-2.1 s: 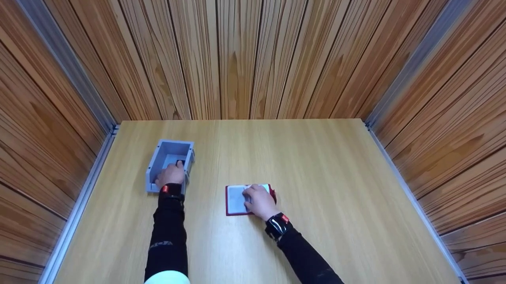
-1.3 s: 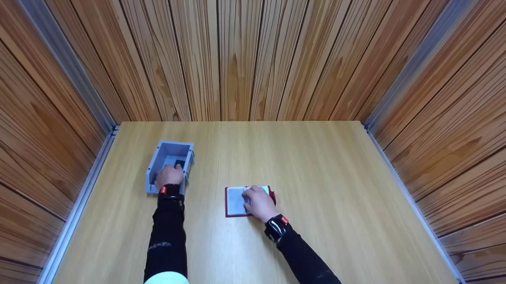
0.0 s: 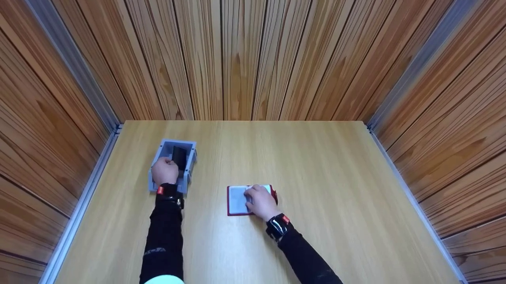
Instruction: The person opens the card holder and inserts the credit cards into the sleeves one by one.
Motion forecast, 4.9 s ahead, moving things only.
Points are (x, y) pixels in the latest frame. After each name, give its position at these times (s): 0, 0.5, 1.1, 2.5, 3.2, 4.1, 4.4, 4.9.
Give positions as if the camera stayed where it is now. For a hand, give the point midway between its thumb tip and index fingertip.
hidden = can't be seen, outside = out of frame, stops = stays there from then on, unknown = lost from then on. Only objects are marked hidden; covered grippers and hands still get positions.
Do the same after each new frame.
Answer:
black credit card: (179, 159) (181, 152) (198, 156) (238, 184) (246, 189) (253, 190) (257, 191) (257, 193)
left hand: (175, 162) (177, 157) (194, 162) (234, 191) (241, 197) (234, 193) (233, 196) (233, 202)
right hand: (250, 199) (250, 199) (250, 199) (253, 182) (254, 183) (263, 182) (266, 183) (266, 185)

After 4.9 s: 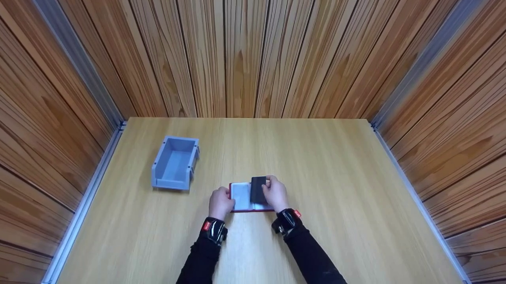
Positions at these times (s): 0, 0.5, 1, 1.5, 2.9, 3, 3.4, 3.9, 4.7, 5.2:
black credit card: (259, 190) (257, 191) (257, 189) (255, 193) (248, 196) (247, 196) (243, 196) stops
right hand: (268, 182) (267, 184) (268, 182) (265, 186) (258, 189) (257, 190) (255, 191) (253, 193) (256, 192) (271, 184)

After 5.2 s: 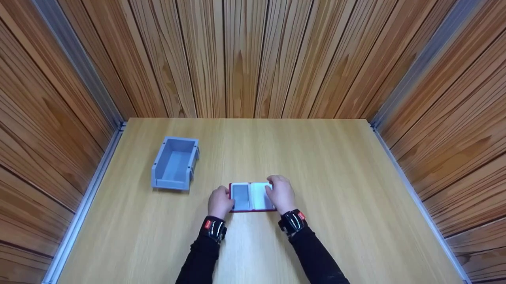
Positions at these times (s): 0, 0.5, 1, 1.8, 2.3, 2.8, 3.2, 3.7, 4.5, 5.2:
red card holder: (252, 197) (252, 197) (252, 197) (253, 197) (254, 196) (259, 196) (263, 197) stops
left hand: (234, 198) (234, 198) (234, 198) (234, 199) (236, 193) (249, 188) (260, 188) (269, 190) (266, 197) (266, 197)
right hand: (271, 184) (280, 190) (286, 194) stops

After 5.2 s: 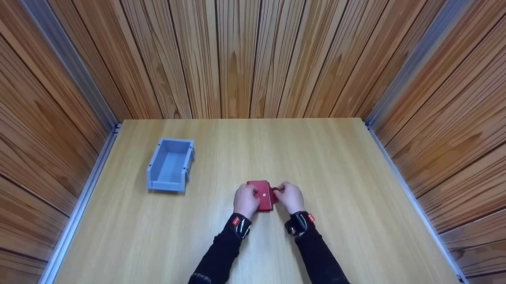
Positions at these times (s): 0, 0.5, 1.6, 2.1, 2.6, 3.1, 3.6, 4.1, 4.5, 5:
right hand: (281, 193) (274, 191) (270, 194) stops

